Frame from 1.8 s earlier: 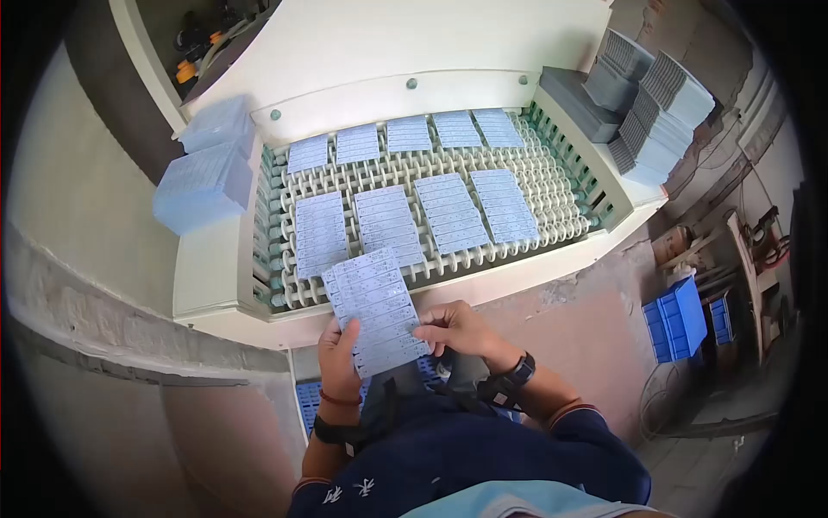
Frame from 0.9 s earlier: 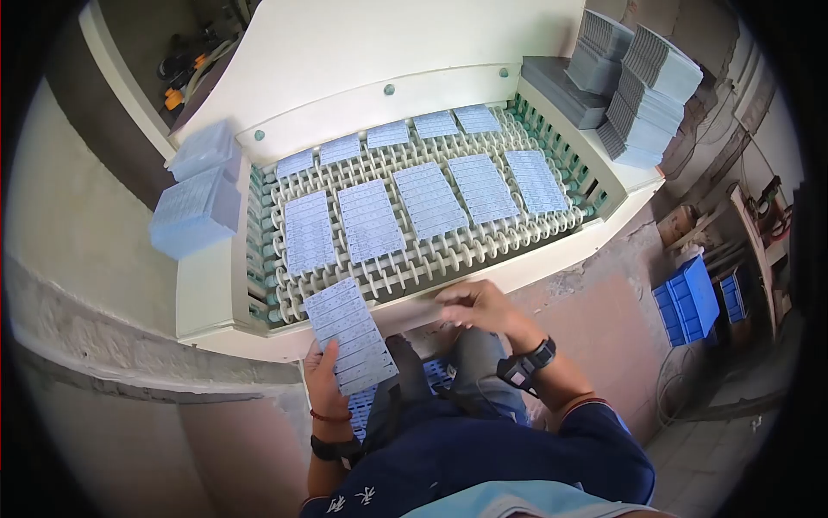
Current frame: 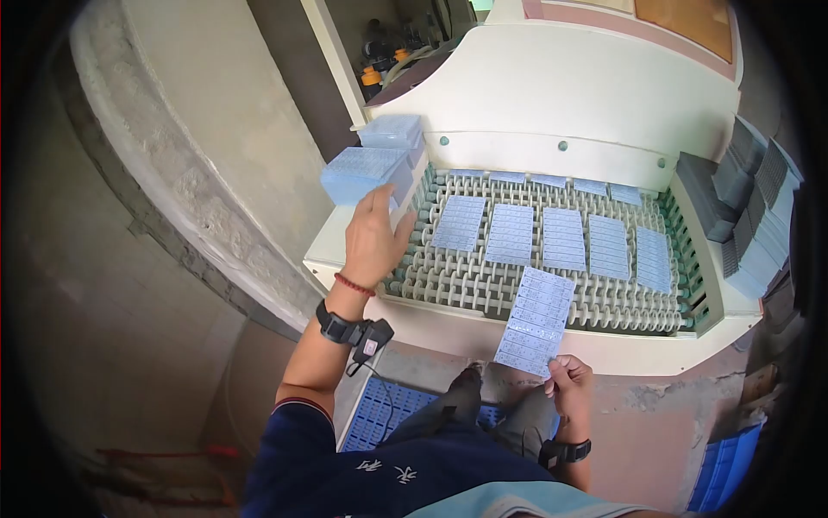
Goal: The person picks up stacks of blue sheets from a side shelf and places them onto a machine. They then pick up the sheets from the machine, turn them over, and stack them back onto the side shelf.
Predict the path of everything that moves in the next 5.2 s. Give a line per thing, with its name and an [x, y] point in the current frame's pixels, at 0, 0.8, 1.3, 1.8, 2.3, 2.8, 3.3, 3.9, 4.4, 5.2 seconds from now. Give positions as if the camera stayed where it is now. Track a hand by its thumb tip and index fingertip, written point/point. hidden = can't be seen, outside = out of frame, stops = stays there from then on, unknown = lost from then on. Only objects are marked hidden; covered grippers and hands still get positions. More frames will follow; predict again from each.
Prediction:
blue printed sheet: [536, 321] [543, 338] [532, 335] [542, 341] [463, 290] [437, 271] [447, 228] stops
bunch of blue sheets: hidden [357, 165] [359, 171] [349, 193] [338, 260] [330, 248] [349, 249] [386, 266] [430, 321] [428, 318]
left hand: [409, 217]/[392, 187] [367, 193]/[369, 172] [343, 174]/[351, 189] [329, 207]/[341, 214] [312, 277]/[330, 284] [316, 284]/[310, 271] [347, 304]/[314, 278] [325, 325]/[333, 297] [406, 330]/[420, 312] [410, 331]/[418, 309]
right hand: [553, 362]/[549, 366] [560, 378]/[557, 382] [551, 374]/[547, 377] [558, 381]/[554, 385] [482, 321]/[478, 326] [429, 283]/[435, 289] [362, 245]/[375, 256] [413, 272]/[405, 277] [457, 333]/[463, 328] [472, 316]/[478, 320]

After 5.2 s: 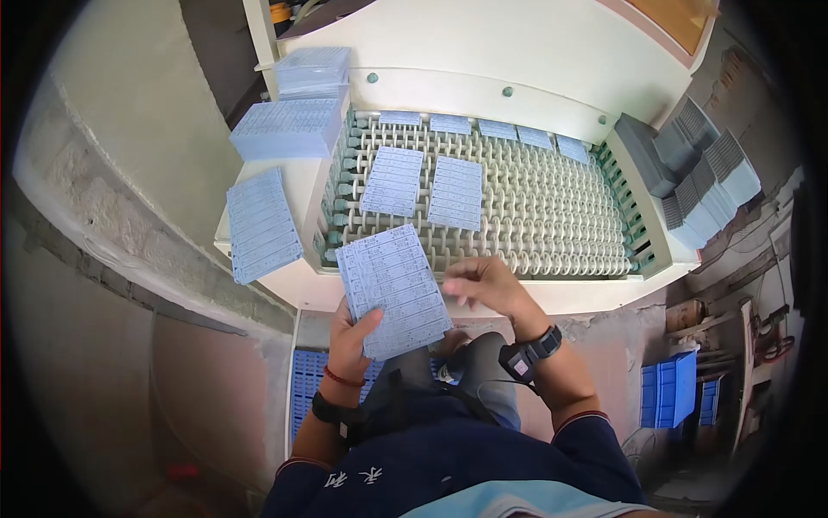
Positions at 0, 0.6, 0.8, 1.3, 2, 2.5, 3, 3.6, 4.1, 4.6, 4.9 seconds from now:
bunch of blue sheets: [393, 291] [399, 304] [406, 298] [425, 286] [436, 290] [436, 287] [383, 338] [415, 299] [424, 309] [453, 291] [433, 301]
blue printed sheet: hidden [513, 190] [509, 139] stops
blue printed sheet: hidden [543, 194] [561, 201] [546, 147] stops
blue printed sheet: hidden hidden hidden [473, 264] [593, 188] [590, 162] stops
blue printed sheet: hidden hidden hidden hidden hidden [457, 264] [401, 213] [418, 188] stops
blue printed sheet: hidden hidden hidden hidden hidden hidden hidden hidden [508, 218] [524, 193] [524, 193]
blue printed sheet: hidden hidden hidden hidden hidden hidden hidden hidden [543, 219] [567, 204] [567, 204]
blue printed sheet: hidden hidden hidden hidden hidden hidden hidden hidden hidden [485, 278] [603, 210]
left hand: [378, 312]/[377, 282] [375, 325]/[381, 291] [387, 320]/[389, 288] [412, 305]/[412, 278] [408, 310]/[421, 278] [421, 310]/[419, 281] [356, 354]/[367, 326] [399, 319]/[401, 291] [399, 325]/[410, 294] [440, 308]/[439, 281] [403, 317]/[416, 287]
right hand: [446, 282]/[448, 284] [563, 202]/[562, 208] [578, 213]/[581, 213] [549, 238]/[544, 247] [606, 201]/[606, 205] [480, 294]/[480, 298] [419, 227]/[419, 237] [457, 297]/[454, 296] [562, 227]/[561, 232] [500, 301]/[493, 301] [621, 231]/[615, 237]

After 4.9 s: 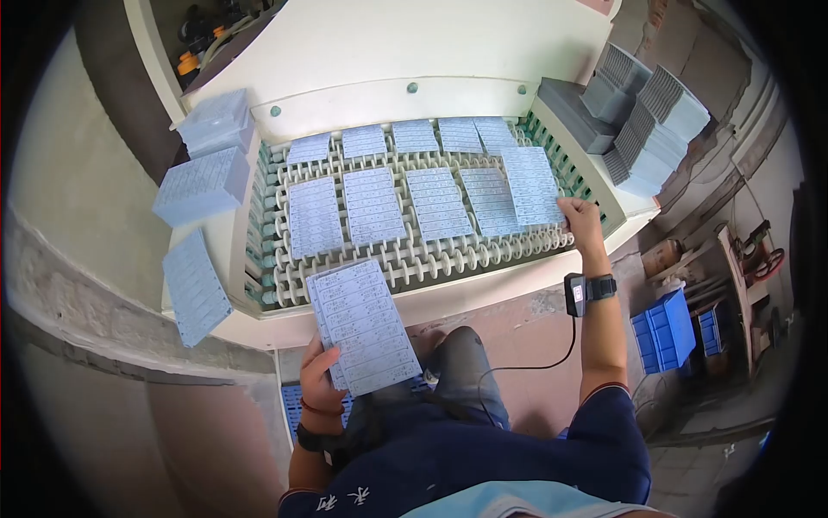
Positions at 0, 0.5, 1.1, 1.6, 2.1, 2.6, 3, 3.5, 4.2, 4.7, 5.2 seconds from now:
bunch of blue sheets: [362, 326] [373, 323] [359, 333] [319, 368] [314, 370] [347, 325] [334, 334] [335, 335] [308, 362] [319, 335] [343, 310]
blue printed sheet: [532, 185] [501, 165] stops
blue printed sheet: hidden hidden hidden hidden [307, 269] [315, 243] [315, 243] [315, 243] [304, 232] [284, 217] [284, 217]
blue printed sheet: hidden hidden hidden [390, 281] [338, 268] [358, 235] stops
blue printed sheet: hidden hidden hidden hidden hidden hidden [435, 241] [425, 165] stops
blue printed sheet: hidden hidden hidden hidden hidden [378, 307] [475, 233] [555, 215] [527, 160] stops
left hand: [334, 349]/[345, 315] [356, 343]/[353, 317] [349, 351]/[343, 325] [293, 392]/[303, 357] [293, 397]/[295, 364] [338, 348]/[335, 317] [327, 354]/[327, 327] [326, 356]/[328, 329] [280, 388]/[298, 364] [299, 359]/[307, 337] [323, 357]/[345, 346]
right hand: [560, 201]/[556, 208] [436, 307]/[436, 305] [399, 336]/[407, 342] [438, 285]/[436, 297] [380, 269]/[380, 277] [411, 298]/[409, 306] [499, 230]/[503, 241] [576, 214]/[581, 218] [326, 278]/[323, 254] [362, 318]/[365, 308] [378, 334]/[379, 343]

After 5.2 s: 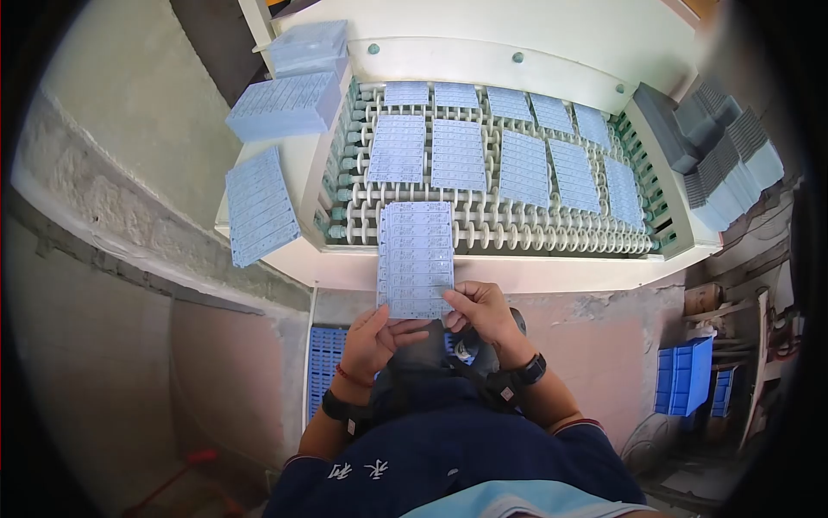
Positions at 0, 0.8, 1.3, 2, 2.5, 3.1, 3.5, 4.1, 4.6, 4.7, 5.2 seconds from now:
bunch of blue sheets: [260, 206] [260, 206] [260, 206] [262, 207] [448, 253] [494, 263] [470, 259] [478, 263] [449, 284] [452, 281] [409, 296]
blue printed sheet: hidden [387, 229] [403, 144] stops
blue printed sheet: hidden [460, 230] [467, 144] stops
blue printed sheet: hidden [475, 230] [534, 226] [530, 140] stops
blue printed sheet: hidden hidden hidden hidden hidden [500, 264] [567, 207] [575, 166] stops
blue printed sheet: hidden hidden hidden hidden hidden hidden hidden [500, 260] [619, 191] [615, 177] [615, 177]
left hand: [383, 305]/[409, 298] [353, 269]/[378, 263] [310, 272]/[345, 270] [244, 238]/[263, 225] [424, 290]/[442, 272] [465, 280]/[485, 265] [456, 290]/[461, 258] [463, 286]/[462, 257] [421, 303]/[435, 275] [427, 303]/[436, 274] [391, 311]/[398, 283]
right hand: [446, 293]/[443, 303] [500, 267]/[493, 276] [562, 265]/[553, 276] [574, 273]/[565, 282] [503, 299]/[487, 297] [521, 305]/[516, 302] [590, 242]/[585, 247] [528, 287]/[525, 287] [634, 214]/[640, 212] [601, 229]/[604, 220] [483, 292]/[483, 297]

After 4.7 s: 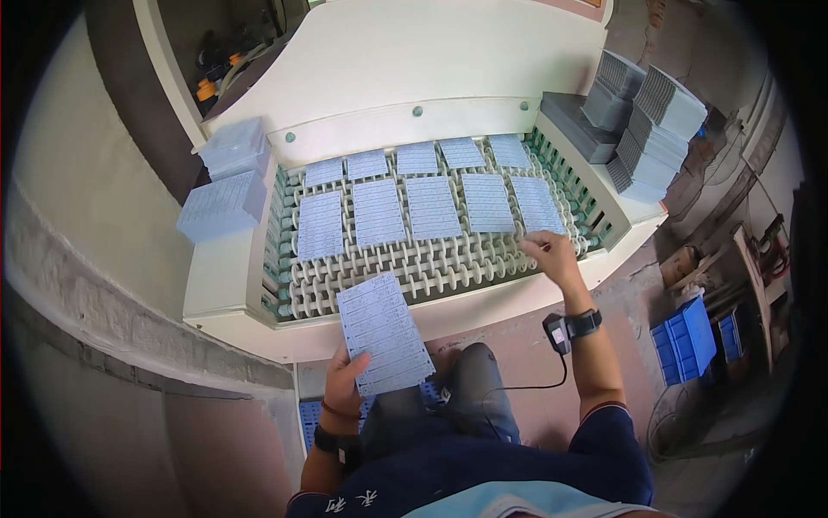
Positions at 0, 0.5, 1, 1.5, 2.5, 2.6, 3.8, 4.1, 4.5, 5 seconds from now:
bunch of blue sheets: [384, 333] [355, 353] [307, 384] [349, 340] [367, 342] [369, 345] [382, 332] [383, 327] stops
blue printed sheet: hidden hidden [292, 298] [302, 232] stops
blue printed sheet: hidden [393, 325] [338, 288] [376, 177] stops
blue printed sheet: hidden hidden hidden hidden [506, 239] [482, 176] stops
blue printed sheet: hidden hidden hidden hidden [551, 232] [559, 232] [526, 172] stops
left hand: [366, 357]/[370, 330] [338, 369]/[341, 344] [279, 406]/[292, 376] [332, 363]/[332, 337] [335, 357]/[353, 332] [336, 361]/[356, 337] [355, 372]/[374, 361] [362, 365]/[376, 355] [363, 360]/[373, 351] [352, 358]/[362, 347]
right hand: [522, 248]/[526, 239] [417, 337]/[419, 341] [352, 302]/[352, 307] [414, 302]/[420, 300] [577, 235]/[582, 238] [586, 236]/[593, 238] [412, 351]/[410, 353] [420, 349]/[419, 348] stops

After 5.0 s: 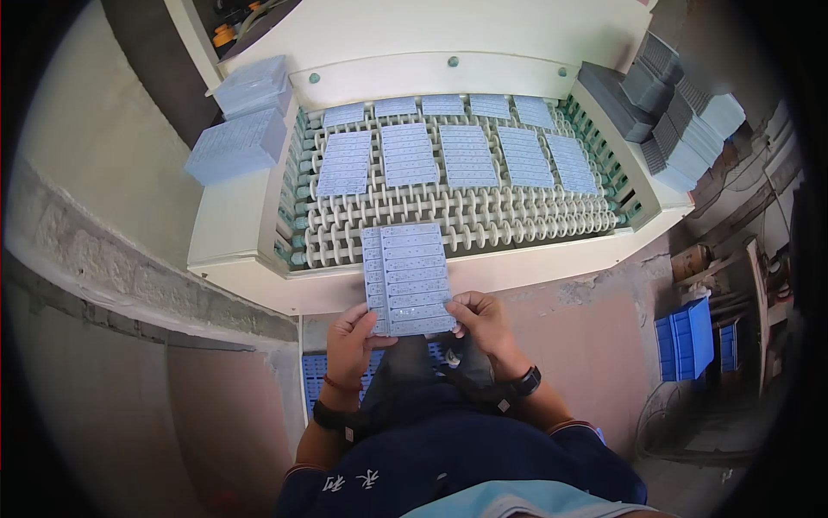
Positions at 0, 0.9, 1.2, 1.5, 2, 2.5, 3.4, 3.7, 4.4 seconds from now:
blue printed sheet: [375, 282] [347, 240] [350, 215] stops
blue printed sheet: hidden [480, 218] [491, 191] stops
blue printed sheet: hidden [531, 216] [554, 192] stops
bunch of blue sheets: hidden hidden hidden hidden [224, 141] [226, 148] [432, 281] [447, 290] [412, 297]
left hand: [370, 313]/[380, 302] [320, 279]/[307, 269] [316, 291]/[289, 273] [284, 188]/[259, 168] [248, 164]/[235, 146] [214, 156]/[224, 154] [404, 315]/[415, 299] [424, 322]/[436, 296] [391, 316]/[406, 289]
right hand: [447, 304]/[445, 309] [562, 241]/[562, 243] [590, 233]/[586, 241] [573, 246]/[568, 252] [596, 287]/[590, 296] [581, 283]/[575, 291] [476, 313]/[457, 296] [473, 324]/[465, 307] [574, 211]/[570, 218]

